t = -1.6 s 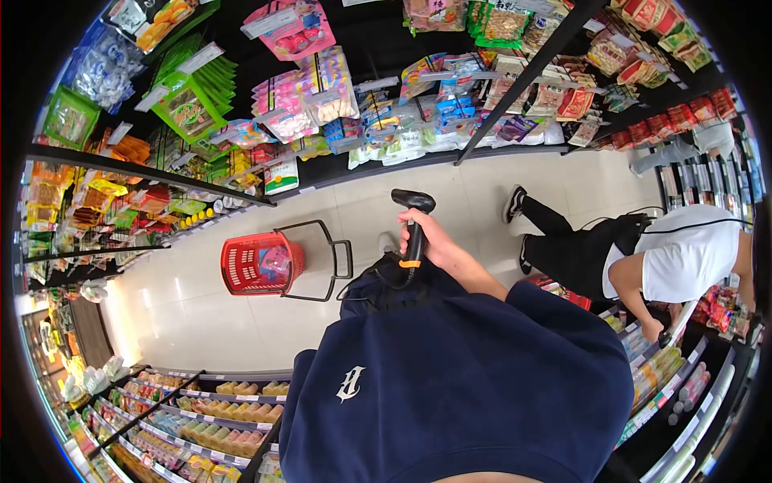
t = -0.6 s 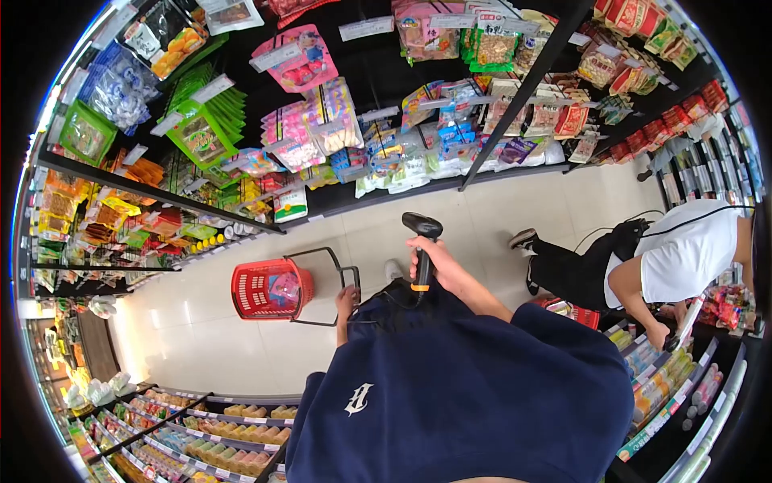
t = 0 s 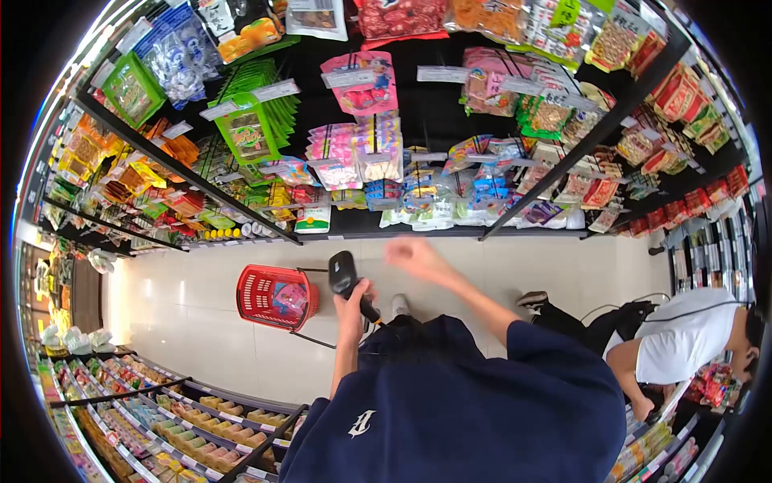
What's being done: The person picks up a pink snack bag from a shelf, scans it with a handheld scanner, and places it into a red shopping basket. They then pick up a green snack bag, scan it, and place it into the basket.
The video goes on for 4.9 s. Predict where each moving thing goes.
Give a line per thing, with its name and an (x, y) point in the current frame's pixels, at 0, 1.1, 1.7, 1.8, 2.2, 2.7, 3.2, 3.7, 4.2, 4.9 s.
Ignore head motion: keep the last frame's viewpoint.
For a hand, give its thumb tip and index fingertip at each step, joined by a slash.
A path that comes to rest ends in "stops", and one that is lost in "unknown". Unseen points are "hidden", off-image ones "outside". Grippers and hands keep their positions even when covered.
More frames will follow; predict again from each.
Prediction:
black handheld barcode scanner: (345, 278) (312, 283) (326, 298) (330, 301) (355, 304) (353, 313) (351, 313) (368, 319) (358, 325) (335, 271)
pink snack bag with cartoon cow: (361, 83) (364, 106) (411, 172) (421, 185) (448, 215) (445, 226) (445, 238) (450, 261) (426, 263) (403, 234)
left hand: (365, 281)/(364, 280) (335, 285)/(331, 286) (350, 299)/(348, 302) (355, 303)/(352, 305) (380, 309)/(377, 312) (380, 319)/(374, 319) (377, 317)/(372, 317) (391, 326)/(388, 328) (382, 331)/(375, 333) (357, 279)/(351, 281)
right hand: (388, 260)/(386, 255) (381, 81)/(378, 84) (430, 150)/(425, 158) (441, 164)/(436, 173) (476, 196)/(470, 206) (471, 207)/(465, 216) (464, 219)/(458, 224) (469, 244)/(462, 246) (441, 246)/(435, 248) (417, 218)/(414, 223)

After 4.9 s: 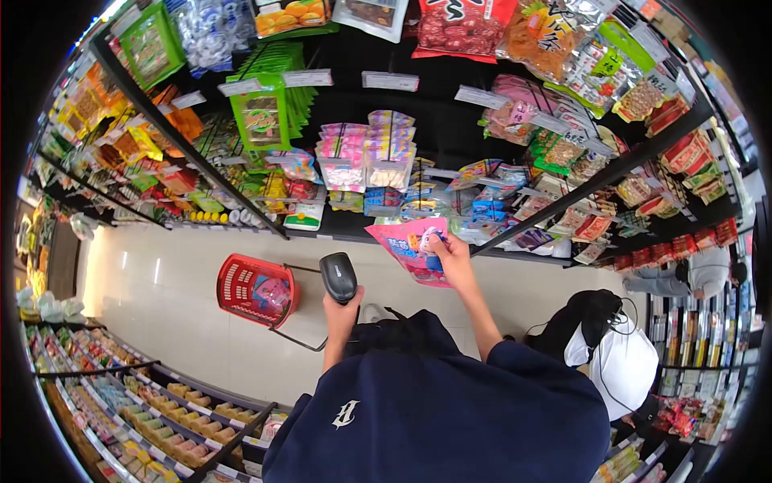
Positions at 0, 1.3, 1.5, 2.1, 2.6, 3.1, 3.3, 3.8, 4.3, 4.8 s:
black handheld barcode scanner: (339, 278) (425, 321) (433, 317) (447, 328) (460, 329) (471, 335) (471, 338) (475, 338) (495, 349) (506, 359)
pink snack bag with cartoon cow: (415, 249) (476, 291) (474, 291) (484, 323) (501, 331) (507, 345) (507, 351) (507, 352) (522, 372) (525, 385)
left hand: (361, 289)/(354, 290) (441, 339)/(423, 331) (449, 336)/(433, 325) (457, 351)/(446, 335) (467, 352)/(458, 336) (473, 359)/(467, 343) (472, 361)/(468, 345) (476, 363)/(472, 345) (490, 370)/(490, 354) (496, 377)/(499, 362)
right hand: (432, 236)/(427, 239) (491, 281)/(483, 284) (492, 280)/(484, 282) (502, 313)/(494, 315) (521, 326)/(512, 325) (527, 345)/(519, 342) (527, 350)/(519, 348) (526, 354)/(519, 351) (539, 377)/(532, 372) (539, 394)/(532, 390)

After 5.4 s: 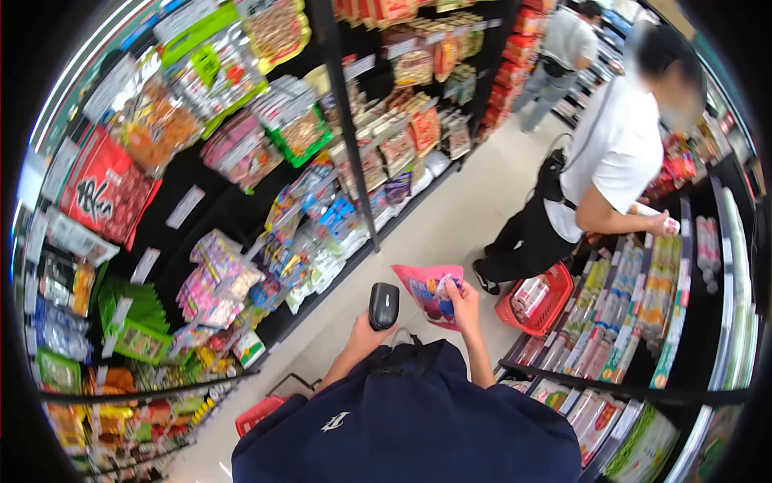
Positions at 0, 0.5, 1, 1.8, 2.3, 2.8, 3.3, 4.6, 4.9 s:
black handheld barcode scanner: (384, 305) (349, 317) (363, 317) (381, 340) (371, 338) (353, 324) (381, 330) (429, 334) (425, 351)
pink snack bag with cartoon cow: (432, 292) (390, 277) (402, 282) (424, 317) (405, 317) (409, 276) (482, 299) (476, 258) (484, 280)
left hand: (396, 326)/(386, 314) (366, 330)/(355, 322) (380, 331)/(369, 323) (397, 352)/(385, 342) (387, 354)/(375, 339) (373, 337)/(360, 330) (405, 348)/(401, 339) (445, 353)/(430, 362) (435, 369)/(428, 368)
right hand: (449, 280)/(444, 284) (409, 262)/(404, 266) (418, 267)/(413, 270) (441, 299)/(436, 301) (423, 298)/(418, 300) (442, 252)/(435, 254) (479, 274)/(465, 272) (476, 278)/(456, 272) (473, 308)/(452, 300)

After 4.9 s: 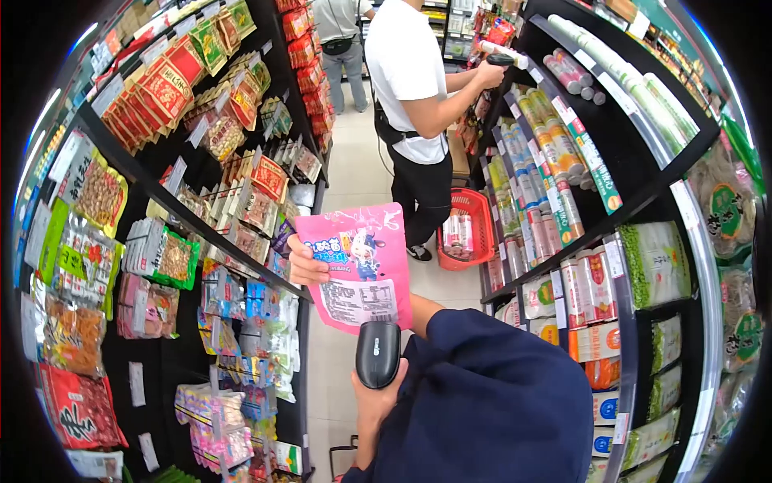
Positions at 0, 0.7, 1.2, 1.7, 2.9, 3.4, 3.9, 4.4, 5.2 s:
black handheld barcode scanner: (378, 354) (456, 426) (452, 469) outside outside outside outside outside outside
pink snack bag with cartoon cow: (355, 267) (423, 286) (421, 297) (389, 367) (341, 446) (358, 460) outside stops
left hand: (398, 361)/(392, 365) (481, 433)/(468, 427) (479, 471)/(463, 462) outside outside outside outside outside outside
right hand: (374, 293)/(350, 301) (416, 348)/(394, 364) (393, 411)/(390, 423) (384, 409)/(387, 417) outside outside outside outside outside

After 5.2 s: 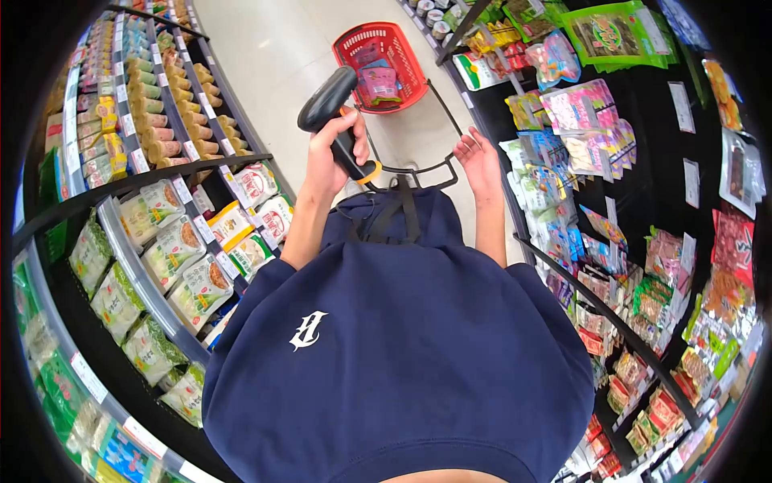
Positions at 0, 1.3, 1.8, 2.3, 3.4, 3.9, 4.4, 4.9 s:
black handheld barcode scanner: (332, 111) (382, 146) (446, 181) (465, 223) (551, 329) (565, 308) (606, 262) (611, 206)
left hand: (350, 114)/(352, 118) (401, 152)/(400, 155) (458, 177)/(453, 187) (474, 232)/(465, 235) (520, 311)/(520, 308) (538, 300)/(537, 295) (576, 259)/(577, 256) (581, 211)/(580, 206)
right hand: (477, 133)/(469, 128) (382, 237)/(379, 234) (461, 237)/(446, 235) (429, 268)/(427, 257) (548, 328)/(542, 329) (560, 309)/(556, 308) (602, 262)/(596, 263) (607, 206)/(599, 207)

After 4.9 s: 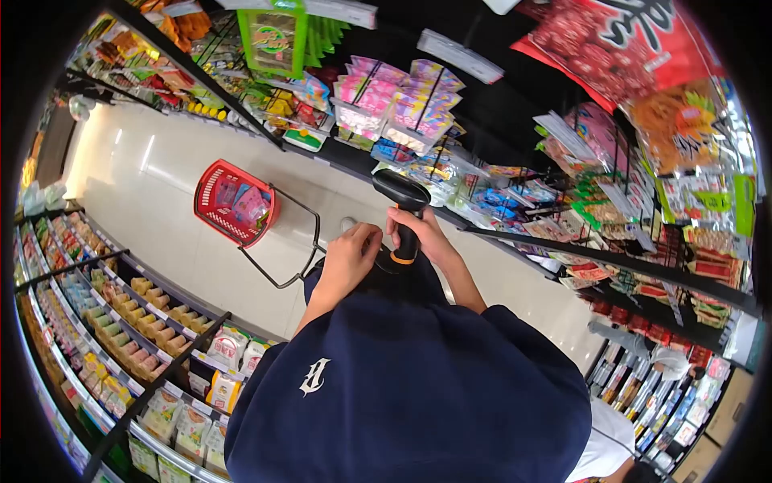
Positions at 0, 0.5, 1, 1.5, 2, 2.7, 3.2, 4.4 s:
black handheld barcode scanner: (403, 200) (376, 190) (396, 226) (393, 278) (435, 304) (430, 311) (442, 334) (352, 257)
left hand: (380, 236)/(377, 231) (360, 224)/(361, 211) (385, 285)/(385, 254) (399, 302)/(393, 296) (435, 323)/(434, 309) (425, 331)/(425, 314) (434, 353)/(440, 330) (342, 282)/(341, 258)
right hand: (393, 209)/(392, 215) (367, 201)/(366, 210) (383, 241)/(384, 241) (393, 329)/(398, 292) (442, 312)/(434, 299) (426, 325)/(421, 312) (434, 331)/(431, 322) (396, 245)/(387, 243)

